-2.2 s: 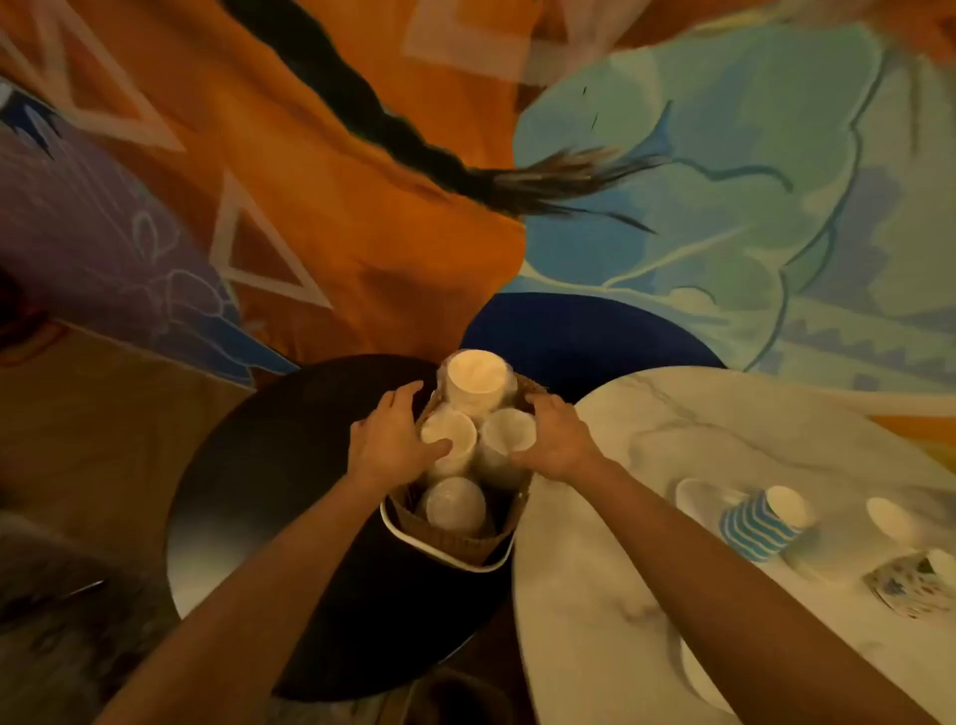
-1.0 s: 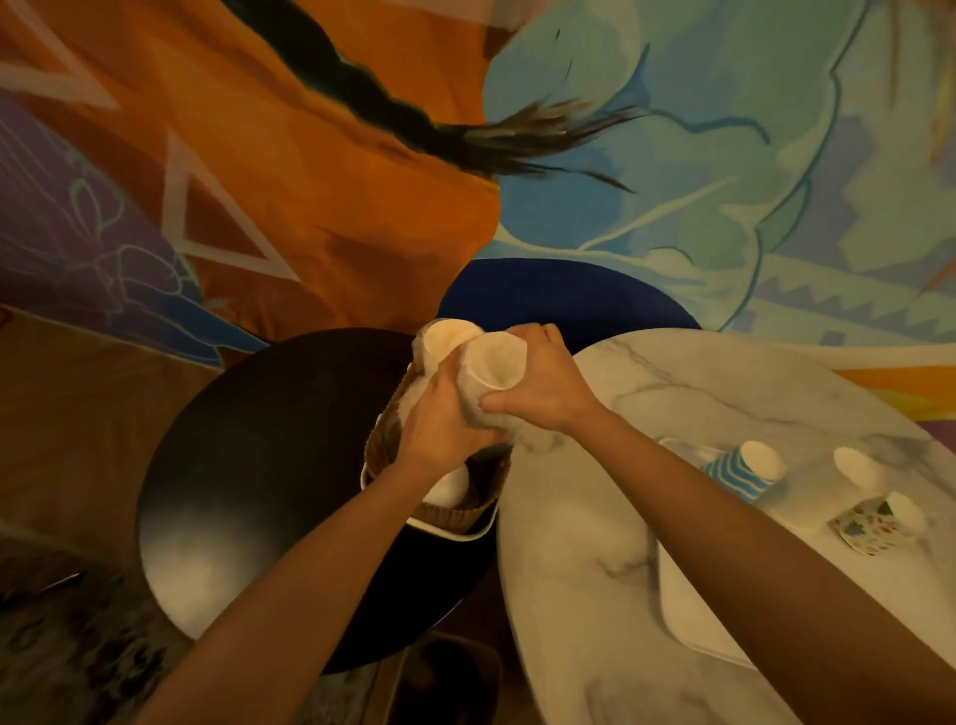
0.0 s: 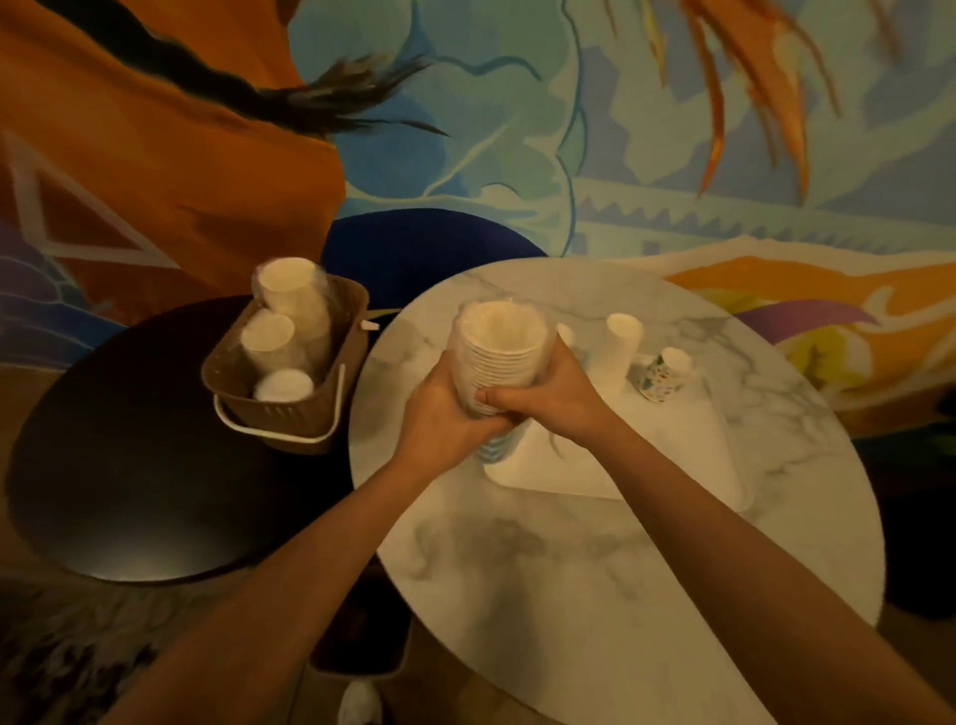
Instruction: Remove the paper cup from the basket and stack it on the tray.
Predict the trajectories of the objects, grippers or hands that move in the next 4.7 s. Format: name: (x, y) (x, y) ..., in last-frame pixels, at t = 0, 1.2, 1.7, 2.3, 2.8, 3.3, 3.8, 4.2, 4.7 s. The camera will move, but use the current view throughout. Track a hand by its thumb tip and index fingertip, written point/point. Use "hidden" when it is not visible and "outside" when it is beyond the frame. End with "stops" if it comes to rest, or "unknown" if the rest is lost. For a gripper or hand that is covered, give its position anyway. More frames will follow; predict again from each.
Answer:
wrapped stack of blue paper cups: (500, 374) (690, 498) stops
stack of cartoon-print paper cups: (273, 342) (273, 342) (273, 342) (273, 342) (270, 340) (261, 312) (297, 266) (462, 397) (597, 492)
clear plastic cup wrapper: (275, 348) (275, 348) (275, 348) (275, 348) (270, 347) (259, 318) (290, 268) (457, 403) (590, 495)
left hand: (533, 415)/(488, 350) (621, 547)/(593, 490) (537, 453)/(504, 406) (247, 344)/(223, 302) (224, 338)/(230, 314) (255, 350)/(228, 300) (321, 317)/(301, 267) (501, 437)/(463, 386) (636, 549)/(575, 476)
right hand: (477, 399)/(504, 326) (698, 524)/(740, 449) (561, 439)/(561, 371) (289, 335)/(307, 297) (253, 363)/(281, 321) (237, 332)/(275, 283) (262, 288)/(310, 217) (523, 350)/(528, 336) (595, 609)/(605, 552)

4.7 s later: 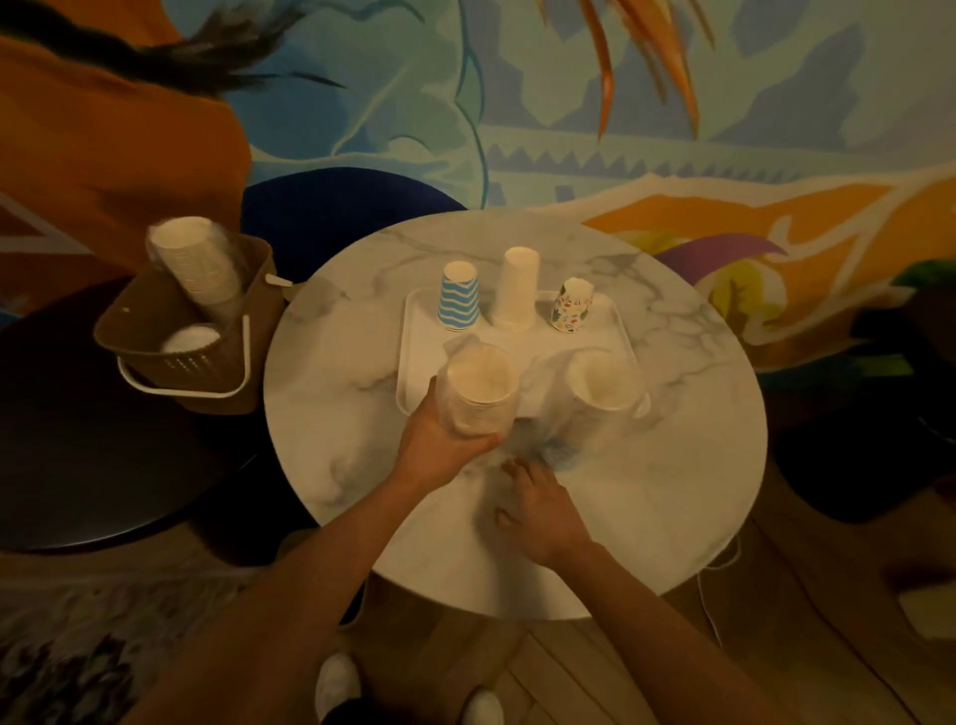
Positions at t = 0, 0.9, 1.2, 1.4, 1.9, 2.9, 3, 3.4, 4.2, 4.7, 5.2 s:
stack of cartoon-print paper cups: (478, 396) (490, 401) stops
tall wrapped stack of white paper cups: (199, 265) (199, 265) (199, 265) (199, 265) (199, 266) (148, 161) (162, 158) (331, 216) (701, 201) (697, 330) (666, 375)
clear plastic cup wrapper: (474, 401) (487, 407) stops
left hand: (509, 438)/(463, 387) (447, 433)/(400, 364) (266, 360)/(226, 310) (151, 307)/(111, 261) (128, 289)/(113, 255) (166, 216)/(98, 143) (183, 206)/(120, 137) (358, 259)/(302, 183) (560, 391)/(541, 293) (522, 406)/(515, 327) (606, 398)/(569, 309)
right hand: (492, 507)/(504, 459) (401, 514)/(409, 465) (291, 441)/(300, 402) (212, 352)/(225, 323) (168, 266)/(218, 235) (92, 146)/(156, 90) (101, 137)/(168, 77) (270, 215)/(358, 146) (660, 203)/(766, 139) (659, 347)/(733, 297) (626, 396)/(700, 346)

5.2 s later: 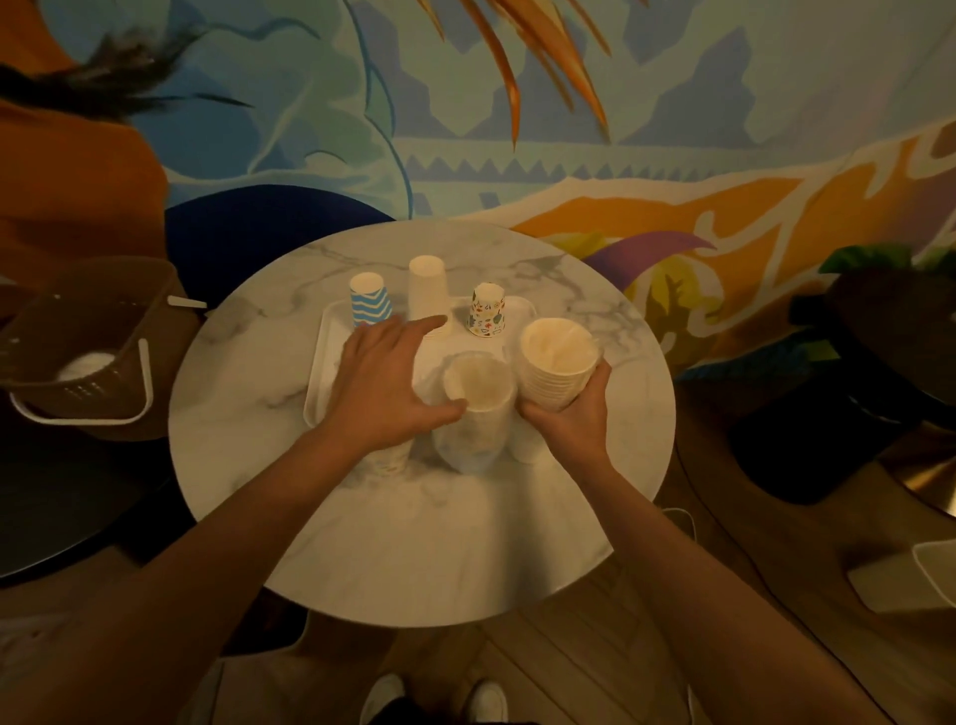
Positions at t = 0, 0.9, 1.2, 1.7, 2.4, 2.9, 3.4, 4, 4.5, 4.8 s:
wrapped stack of blue paper cups: (475, 410) (467, 412) (450, 409) stops
small wrapped pack of white lids: (85, 366) (85, 366) (85, 366) (85, 366) (81, 371) (104, 381) (27, 316) (265, 486) (352, 523) (347, 522)
left hand: (466, 403)/(440, 319) (479, 425)/(462, 322) (473, 354)/(427, 293) (262, 322)/(215, 283) (3, 358)/outside (16, 368)/(0, 333) outside (244, 475)/(269, 469) (341, 510)/(334, 518) (333, 510)/(318, 484)
right hand: (510, 400)/(578, 347) (494, 412)/(553, 362) (504, 360)/(559, 296) (278, 319)/(286, 271) (46, 365)/(83, 340) (81, 390)/(118, 363) outside/(47, 308) (229, 454)/(257, 471) (345, 516)/(369, 493) (338, 516)/(366, 488)

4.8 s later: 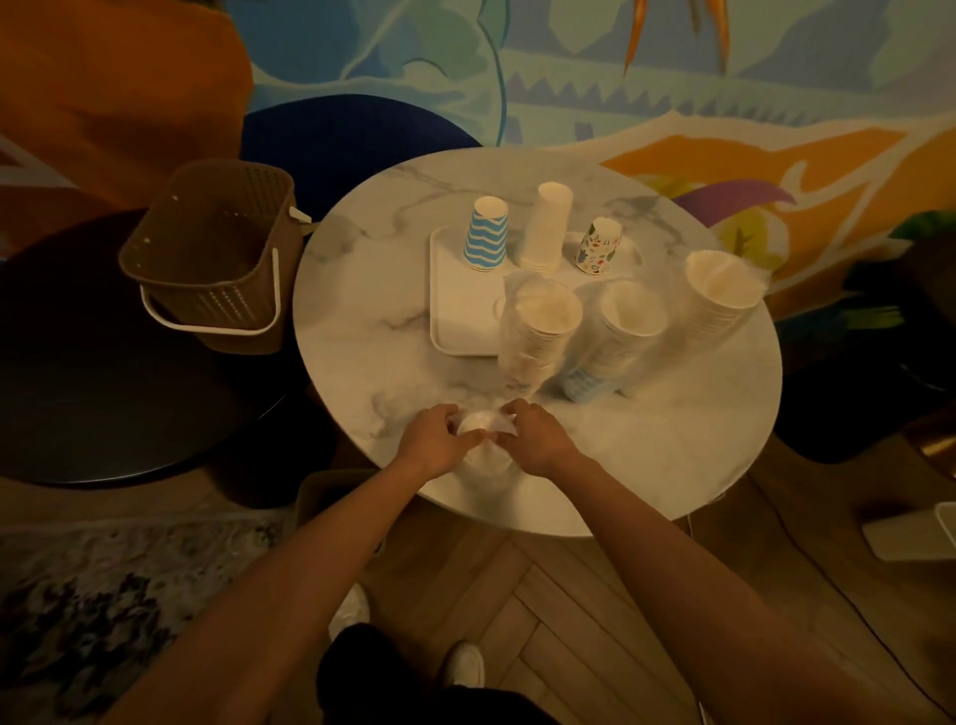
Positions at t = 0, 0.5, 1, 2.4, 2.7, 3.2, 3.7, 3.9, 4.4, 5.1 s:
small wrapped pack of white lids: (485, 441) (490, 445) (490, 445) (490, 445) (490, 445) (490, 445) (490, 445) (506, 426) (478, 441) (483, 447)
large wrapped pack of translucent lids: hidden (215, 285) (215, 285) (211, 287) (177, 214) (336, 292) (591, 427) (604, 443) stops
left hand: (485, 428)/(456, 404) (345, 302)/(333, 278) (147, 239)/(134, 205) (147, 252)/(134, 229) (114, 183)/(95, 173) (304, 262)/(317, 257) (548, 384)/(533, 384) (538, 428)/(518, 395) (511, 449)/(512, 405) (539, 395)/(485, 333)
right hand: (487, 434)/(503, 411) (361, 327)/(370, 309) (209, 244)/(214, 223) (165, 280)/(230, 281) (152, 204)/(184, 213) (317, 269)/(313, 276) (580, 410)/(565, 400) (594, 422)/(589, 417) (587, 423)/(580, 402) (583, 355)/(582, 341)

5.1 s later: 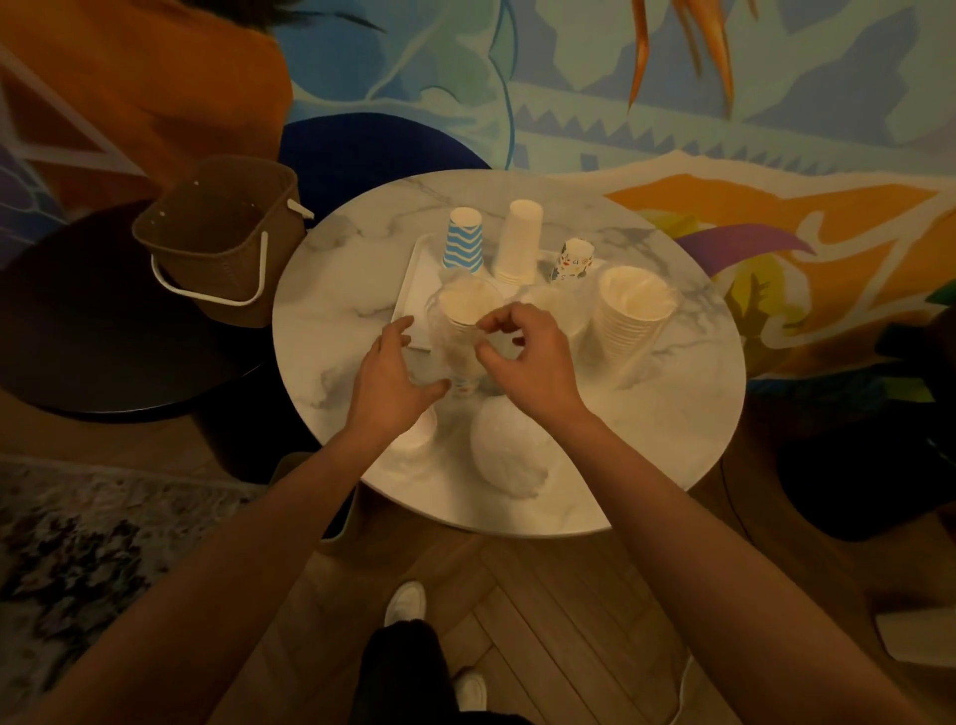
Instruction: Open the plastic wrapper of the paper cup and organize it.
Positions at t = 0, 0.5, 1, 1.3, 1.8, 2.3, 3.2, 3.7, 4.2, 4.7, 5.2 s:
stack of cartoon-print paper cups: (465, 326) (460, 318) (441, 270) (417, 237) (410, 220) (406, 216) (405, 168) (442, 165) (446, 174) (468, 143) (458, 159)
clear plastic cup wrapper: (459, 330) (456, 316) (435, 271) (414, 229) (411, 205) (417, 191) (426, 140) (461, 150) (464, 153) (470, 150) (454, 161)
left hand: (451, 383)/(411, 319) (480, 375)/(466, 321) (462, 308)/(455, 284) (441, 249)/(434, 228) (403, 198)/(384, 206) (401, 190)/(397, 203) (379, 135)/(380, 145) (399, 168)/(404, 173) (383, 149)/(379, 141) (414, 232)/(418, 232) (414, 144)/(400, 122)
right hand: (478, 344)/(480, 330) (455, 332)/(481, 250) (430, 259)/(462, 212) (441, 203)/(448, 208) (425, 217)/(429, 222) (434, 153)/(455, 157) (388, 195)/(403, 187) (407, 197)/(420, 195) (423, 205)/(433, 199) (441, 162)/(452, 169) (429, 184)/(442, 180)

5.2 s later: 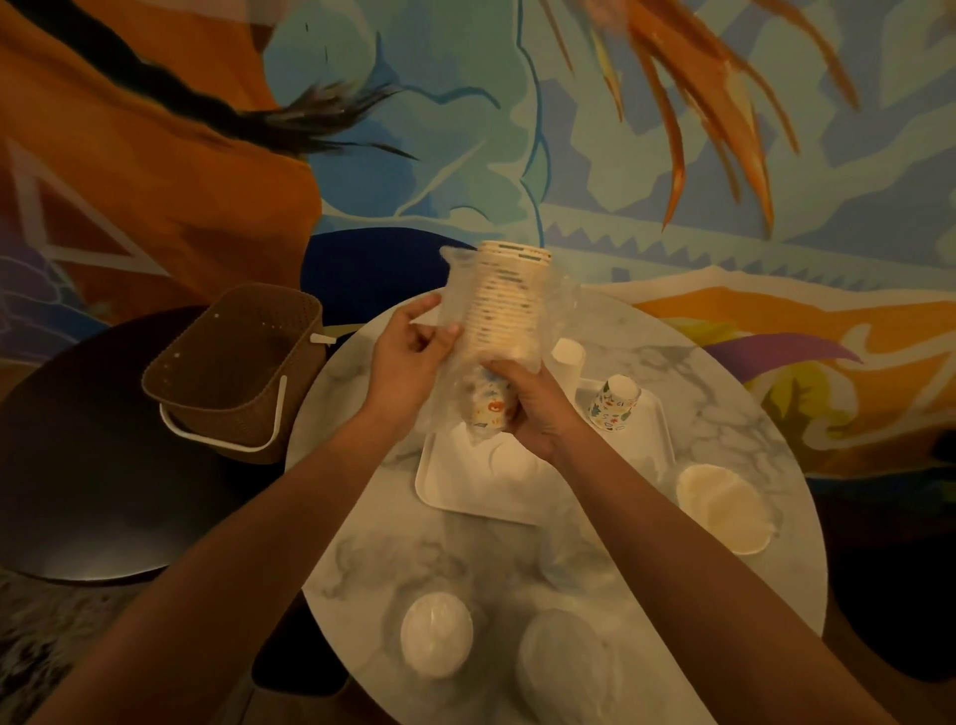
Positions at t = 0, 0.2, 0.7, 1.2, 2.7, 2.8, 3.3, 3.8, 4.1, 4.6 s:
stack of cartoon-print paper cups: (503, 332) (514, 323) (468, 335) (424, 307) (446, 426) (461, 455) (487, 503) (475, 503) stops
clear plastic cup wrapper: (500, 336) (497, 360) (469, 364) (473, 367) (503, 311) (511, 298) (497, 298) (411, 328) (346, 334) (198, 421)
left hand: (458, 324)/(441, 298) (458, 398)/(451, 361) (427, 269)/(429, 276) (454, 344)/(436, 324) (482, 488)/(461, 442) (492, 517)/(472, 472) (505, 561)/(477, 490) (434, 408)/(384, 364) (353, 360)/(252, 334) (144, 371)/(157, 394)
right hand: (472, 363)/(483, 343) (482, 354)/(494, 333) (456, 384)/(476, 341) (447, 407)/(460, 354) (584, 339)/(567, 330) (588, 336)/(575, 321) (575, 340)/(566, 325) (497, 344)/(486, 330) (422, 353)/(411, 350) (201, 437)/(235, 415)

